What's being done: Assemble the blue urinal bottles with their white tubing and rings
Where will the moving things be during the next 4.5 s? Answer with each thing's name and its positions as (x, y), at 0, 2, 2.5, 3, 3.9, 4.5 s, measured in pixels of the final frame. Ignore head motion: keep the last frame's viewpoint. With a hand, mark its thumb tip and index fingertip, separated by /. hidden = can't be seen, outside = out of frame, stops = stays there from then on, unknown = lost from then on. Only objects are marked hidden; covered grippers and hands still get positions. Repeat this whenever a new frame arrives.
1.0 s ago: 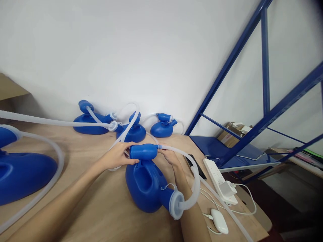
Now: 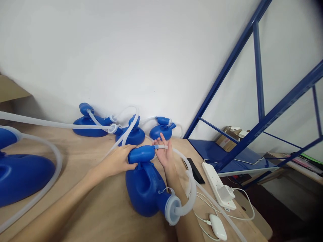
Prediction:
blue urinal bottle with funnel: (145, 188) (143, 194) (149, 194) (147, 188) (157, 185) (152, 179)
white corrugated tube with cap: (192, 175) hidden (197, 185) (197, 185) (205, 231) hidden
left hand: (136, 163)/(139, 148) (147, 164)/(142, 149) (150, 165)/(147, 148) (151, 161)/(159, 148) (145, 196)/(147, 194) unknown

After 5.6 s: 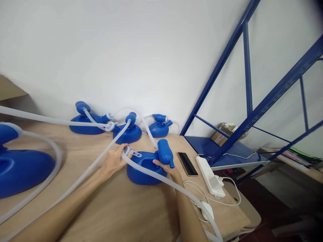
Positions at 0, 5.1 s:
white corrugated tube with cap: (179, 188) (176, 180)
left hand: (132, 150)/(130, 147) (162, 136)/(167, 134)

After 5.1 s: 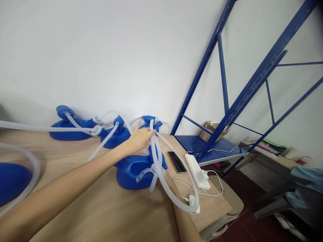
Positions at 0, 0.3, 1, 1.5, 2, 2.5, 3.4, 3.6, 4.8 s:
blue urinal bottle with funnel: hidden (135, 174) (133, 176) (132, 172) (132, 177) (136, 179) (133, 180) (132, 181) (135, 197)
white corrugated tube with cap: (164, 178) (196, 154) (183, 161) (163, 160) stops
white plastic ring: hidden (105, 157) (105, 157) (106, 161) (107, 165) (102, 162) (114, 160) stops
left hand: (151, 137)/(155, 134) (168, 123)/(170, 121) (170, 146)/(172, 138) (115, 159)/(117, 155) (113, 172)/(95, 171) (110, 158)/(101, 164) (121, 174)/(118, 170) (121, 175)/(120, 169) (124, 188)/(124, 183)

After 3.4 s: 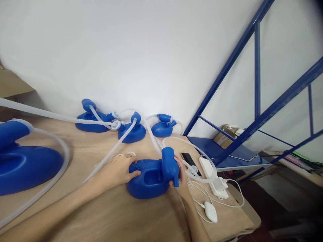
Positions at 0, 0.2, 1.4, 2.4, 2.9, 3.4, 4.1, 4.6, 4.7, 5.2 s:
blue urinal bottle with funnel: (149, 178) (148, 179) (152, 195) (186, 142) (189, 146) (186, 145) stops
blue urinal bottle: (132, 132) (132, 132) (132, 132) (132, 132) (132, 132) (132, 132) (132, 133) (129, 147) stops
white corrugated tube with cap: (56, 116) (56, 116) (56, 116) (56, 116) (56, 116) (56, 116) (36, 110) (29, 116) (30, 115) (32, 128)
left hand: (139, 171)/(136, 166) (139, 172)/(138, 165) (143, 185)/(142, 180) (130, 162)/(136, 142) (125, 157)/(129, 143) (118, 158)/(123, 146) (129, 127)/(128, 123) (124, 135)/(123, 133) (126, 133)/(124, 131) (119, 128)/(115, 129)
right hand: (168, 181)/(172, 158) (162, 185)/(173, 158) (159, 192)/(170, 168) (193, 132)/(204, 130) (193, 137)/(199, 133) (189, 135)/(203, 133) (151, 134)/(152, 130) (134, 147)/(138, 133) (133, 147)/(138, 135) (134, 149)/(140, 137)

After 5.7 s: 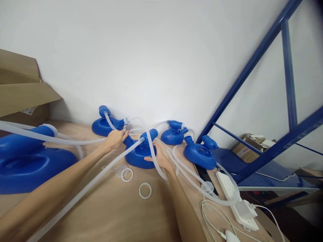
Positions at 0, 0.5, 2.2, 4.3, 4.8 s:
blue urinal bottle: (140, 155) (145, 154) (145, 163) stops
blue funnel with white rim: (149, 136) (149, 136) (158, 142) hidden (154, 139)
white corrugated tube with cap: (58, 141) (58, 130) (73, 139) (86, 170) (84, 176)
left hand: (128, 134)/(124, 134) (125, 130)/(123, 132) (147, 143)/(146, 142) (145, 146)/(144, 142) (146, 145)/(141, 144)
right hand: (145, 158)/(150, 144) (150, 157)/(154, 144) (153, 146)/(167, 133) unknown

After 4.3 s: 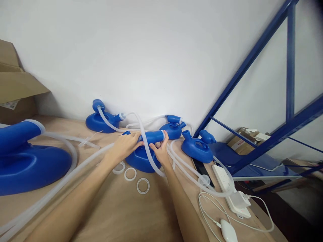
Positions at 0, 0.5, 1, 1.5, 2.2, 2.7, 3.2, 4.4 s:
blue funnel with white rim: hidden (153, 135) (153, 134) (154, 133) (148, 135) (149, 132) (177, 120) (157, 133)
white corrugated tube with cap: (78, 169) (77, 175) (75, 176) (78, 175) (78, 184) (101, 181) hidden (61, 137)
left hand: (143, 142)/(141, 137) (144, 141)/(139, 140) (144, 140)/(138, 140) (143, 140)/(141, 139) (145, 140)/(142, 140) (127, 159)/(125, 152) unknown

